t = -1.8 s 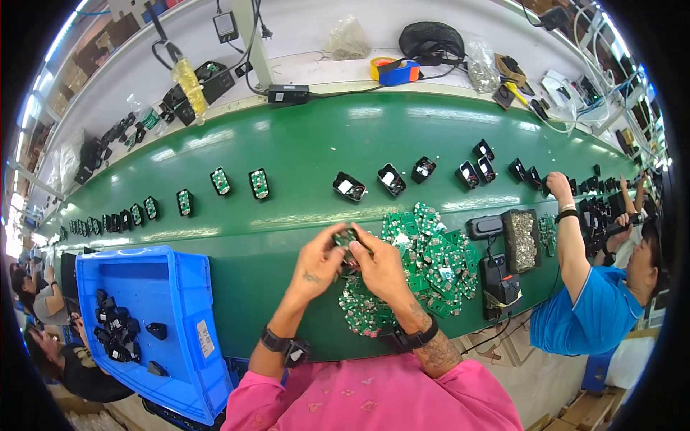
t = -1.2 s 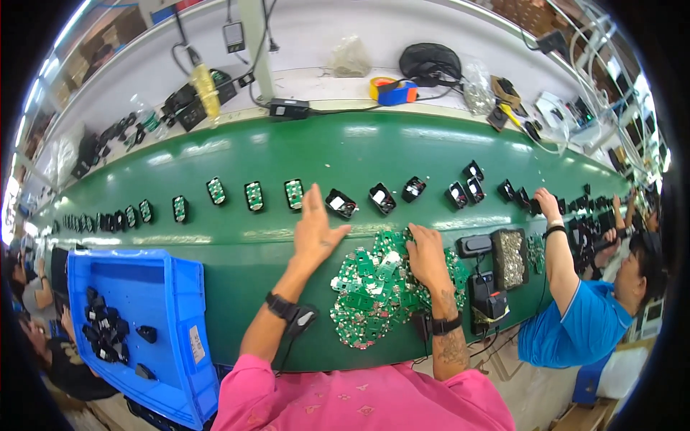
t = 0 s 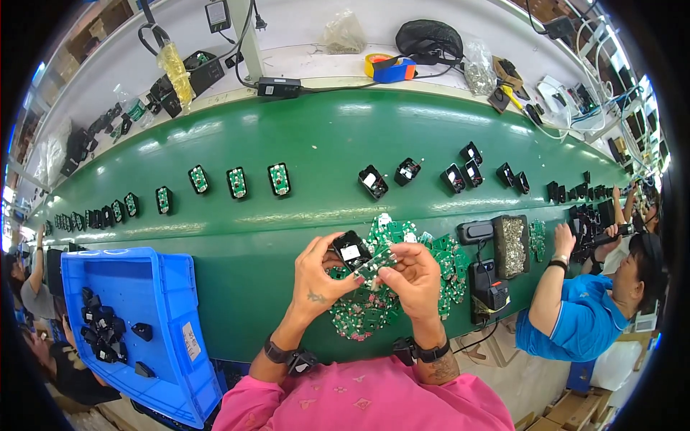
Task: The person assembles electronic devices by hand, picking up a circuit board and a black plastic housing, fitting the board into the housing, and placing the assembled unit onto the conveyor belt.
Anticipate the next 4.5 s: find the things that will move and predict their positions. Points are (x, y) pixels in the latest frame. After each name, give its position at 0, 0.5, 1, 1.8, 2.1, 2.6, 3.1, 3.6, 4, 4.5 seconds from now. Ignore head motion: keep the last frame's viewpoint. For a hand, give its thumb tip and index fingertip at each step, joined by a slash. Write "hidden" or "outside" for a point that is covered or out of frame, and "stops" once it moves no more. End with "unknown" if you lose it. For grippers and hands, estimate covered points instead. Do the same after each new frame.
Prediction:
black plastic housing: (351, 251) (354, 256) (360, 253) (356, 251) (361, 258) (363, 259) (364, 260) (367, 260) (370, 267) (374, 266)
green circuit board: (376, 265) (381, 262) (367, 265) (361, 270) (360, 274) (363, 274) (367, 273) (370, 276) (376, 277) (369, 277)
left hand: (359, 274)/(344, 234) (364, 282)/(348, 239) (365, 281)/(356, 232) (349, 278)/(346, 231) (352, 283)/(355, 233) (354, 286)/(360, 236) (359, 281)/(365, 242) (367, 288)/(363, 242) (364, 289)/(370, 250) (366, 278)/(371, 246)
right hand: (382, 273)/(389, 247) (389, 264)/(399, 244) (374, 267)/(381, 251) (375, 275)/(376, 274) (373, 280)/(375, 279) (375, 281)/(377, 281) (374, 275)/(376, 276) (379, 268)/(380, 265) (379, 276)/(383, 289) (374, 283)/(383, 294)

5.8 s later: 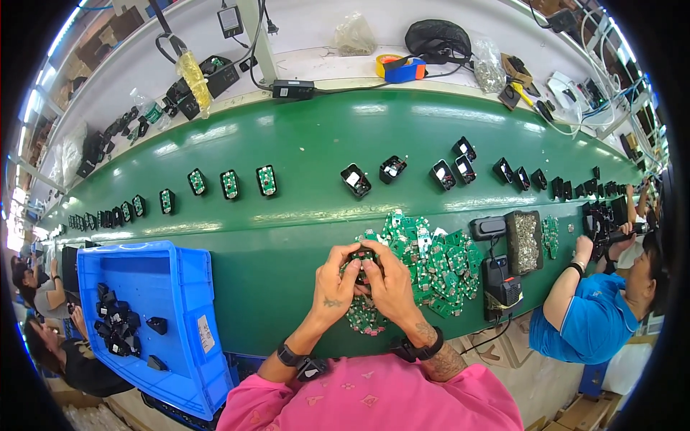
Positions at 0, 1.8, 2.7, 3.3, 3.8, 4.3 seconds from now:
black plastic housing: (362, 265) (307, 178) stops
green circuit board: (362, 263) (307, 177) stops
black plastic housing: (356, 180) (376, 257) (378, 229) (386, 241) (383, 243) (388, 248)
green circuit board: hidden (389, 230) (373, 245) (379, 255) (379, 261) (382, 269)
left hand: (356, 262)/(358, 247) (389, 264)/(372, 247) (379, 259)/(364, 214) (383, 262)/(375, 226) (370, 268)/(365, 230) (371, 277)/(376, 240)
right hand: (368, 263)/(368, 244) (401, 231)/(404, 229) (379, 266)/(382, 254) (388, 256)/(387, 247) (390, 267)/(392, 269) (392, 274)/(394, 276)

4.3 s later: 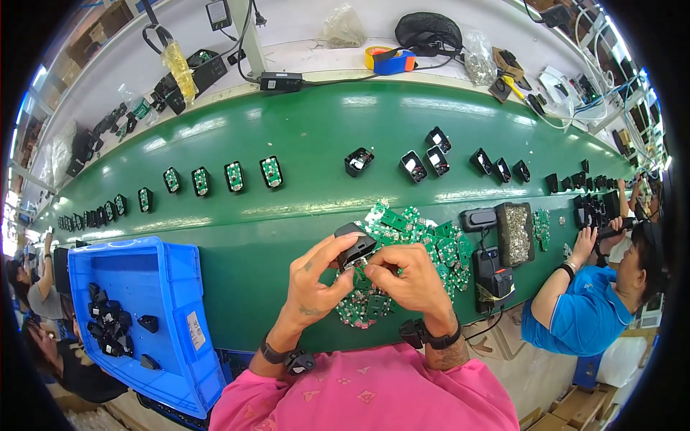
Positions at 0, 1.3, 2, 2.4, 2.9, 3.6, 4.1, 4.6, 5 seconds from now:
black plastic housing: (354, 245) (365, 246) (368, 248) (373, 247) (373, 238) (380, 244) (392, 245) stops
green circuit board: (359, 264) (369, 265) (371, 260) (380, 258) (376, 248) (381, 265) (391, 261) (392, 252) (395, 245)
left hand: (348, 272)/(351, 234) (355, 270)/(359, 233) (357, 269)/(354, 232) (357, 269)/(363, 240) (359, 263)/(346, 220) (355, 262)/(361, 229) (358, 260)/(367, 228) (365, 251)/(363, 226) (367, 250)/(368, 223)
right hand: (370, 269)/(373, 271) (376, 268)/(378, 269) (376, 266)/(376, 270) (376, 263)/(376, 265) (377, 252)/(379, 241) (376, 267)/(381, 273) (381, 255)/(387, 266) (386, 249)/(394, 251) (383, 248)/(381, 221)

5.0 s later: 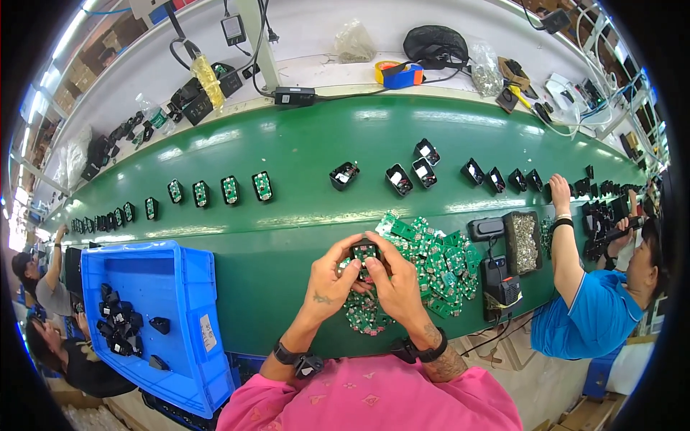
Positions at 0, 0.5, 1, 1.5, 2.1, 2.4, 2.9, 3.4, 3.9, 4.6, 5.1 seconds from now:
black plastic housing: (364, 259) (365, 260) (295, 175) (307, 172) stops
green circuit board: (364, 256) (364, 260) (295, 173) (307, 171) stops
black plastic housing: (344, 176) (344, 176) (344, 176) (346, 177) (339, 226) (351, 240) (359, 238) (369, 260) (362, 258) (365, 258) (371, 253)
green circuit board: hidden hidden hidden (390, 218) (390, 229) (387, 245) (381, 253) (377, 258) (383, 256) (380, 263) (370, 265)
left hand: (358, 262)/(360, 235) (359, 265)/(360, 239) (296, 174)/(290, 161) (346, 191)/(329, 173) (323, 228)/(325, 208) (354, 235)/(353, 227) (343, 237)/(352, 223) (363, 255)/(367, 236) (354, 265)/(364, 246) (371, 270)/(372, 262) (385, 278)/(365, 226)
right hand: (373, 260)/(372, 234) (370, 259)/(369, 238) (397, 250)/(400, 240) (390, 227)/(400, 216) (396, 224)/(394, 208) (393, 247)/(383, 226) (390, 255)/(383, 240) (383, 254)/(376, 247) (396, 249)/(389, 245) (388, 253)/(384, 253) (381, 259)/(383, 255)

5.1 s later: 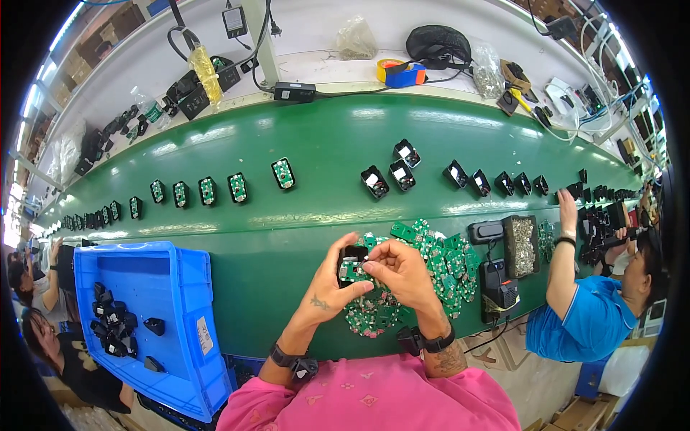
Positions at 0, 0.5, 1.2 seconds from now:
black plastic housing: (351, 262) (350, 254) (350, 246)
left hand: (371, 285)/(351, 229) (356, 272)/(350, 237) (350, 258)/(336, 225)

